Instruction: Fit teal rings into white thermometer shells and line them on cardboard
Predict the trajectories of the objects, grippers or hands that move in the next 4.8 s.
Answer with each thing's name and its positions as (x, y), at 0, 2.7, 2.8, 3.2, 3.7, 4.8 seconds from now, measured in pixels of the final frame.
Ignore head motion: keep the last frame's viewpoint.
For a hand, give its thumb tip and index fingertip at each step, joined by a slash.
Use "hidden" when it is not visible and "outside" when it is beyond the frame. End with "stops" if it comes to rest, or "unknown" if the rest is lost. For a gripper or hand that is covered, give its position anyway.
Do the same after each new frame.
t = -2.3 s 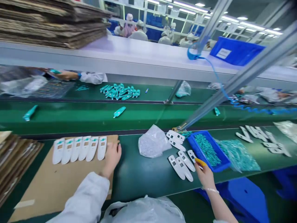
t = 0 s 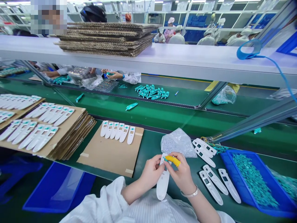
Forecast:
white thermometer shell: (163, 178) (155, 158) (151, 172) (154, 175) (151, 171) (103, 125)
teal ring: (165, 159) (156, 158) (154, 157) (158, 159) (155, 156) (102, 120)
left hand: (167, 164)/(168, 159) (158, 158)/(159, 153) (157, 159)/(159, 157) (159, 159)/(161, 156) (156, 157)/(159, 155) (112, 126)/(109, 123)

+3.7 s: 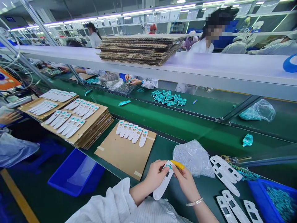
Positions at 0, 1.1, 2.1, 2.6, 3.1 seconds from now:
white thermometer shell: (163, 181) (121, 126) stops
teal ring: (169, 166) (121, 122) (124, 122) stops
left hand: (169, 167)/(171, 166) (127, 127)/(125, 123) (154, 158)/(153, 154) (175, 181)/(175, 178) (106, 144)/(104, 143)
right hand: (172, 166)/(169, 165) (156, 137)/(157, 138) outside unknown

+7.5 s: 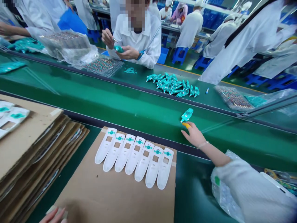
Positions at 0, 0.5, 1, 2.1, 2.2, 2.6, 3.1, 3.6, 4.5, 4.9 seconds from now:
white thermometer shell: hidden hidden (270, 194) outside (199, 219) outside outside outside hidden hidden
white thermometer shell: hidden hidden (271, 209) outside outside outside stops
right hand: (183, 131)/(184, 129) (216, 153)/(213, 142) (289, 218)/(283, 208) (252, 214)/(243, 212) (238, 198)/(235, 202) (238, 201)/(234, 203) outside outside unknown

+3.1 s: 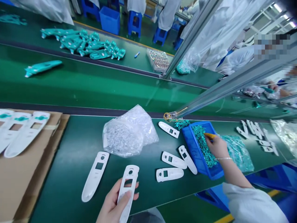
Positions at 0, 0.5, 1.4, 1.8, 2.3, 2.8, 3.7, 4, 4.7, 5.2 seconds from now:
white thermometer shell: (127, 193) (144, 190) hidden outside hidden outside outside outside outside outside
left hand: (130, 184)/(128, 178) (153, 179)/(143, 173) unknown
right hand: (204, 137)/(203, 135) (201, 143)/(201, 142) unknown

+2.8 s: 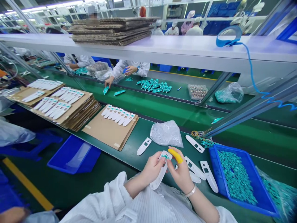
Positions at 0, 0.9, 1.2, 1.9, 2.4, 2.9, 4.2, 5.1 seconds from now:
white thermometer shell: (160, 170) (140, 147) (95, 124) (93, 125) stops
teal ring: (166, 157) (141, 141) (98, 119) stops
teal ring: hidden hidden hidden hidden hidden (228, 166) (147, 134) (143, 132)
left hand: (166, 157)/(168, 157) (136, 141)/(137, 140) (96, 119)/(96, 119) (118, 124)/(119, 122) (146, 149)/(146, 143) (146, 145)/(144, 140) (146, 147)/(150, 139) (147, 140)/(150, 139)
right hand: (169, 159)/(167, 150) (153, 148)/(153, 144) (147, 143)/(151, 141) (211, 168)/(215, 170) (229, 169)/(233, 172) (226, 169)/(229, 169) (151, 142)/(152, 142) (150, 141)/(150, 141)

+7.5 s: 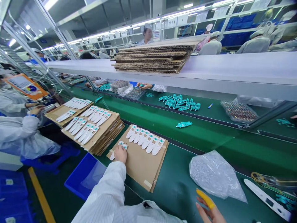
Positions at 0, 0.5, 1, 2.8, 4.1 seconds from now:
teal ring: hidden hidden hidden outside (218, 208)
left hand: (123, 147)/(121, 145) (125, 145)/(124, 146) (182, 177)/(182, 173) outside/(214, 215) outside/(226, 218)
right hand: (198, 202)/(198, 195) (201, 211)/(200, 201) outside outside (225, 215)/(220, 212)

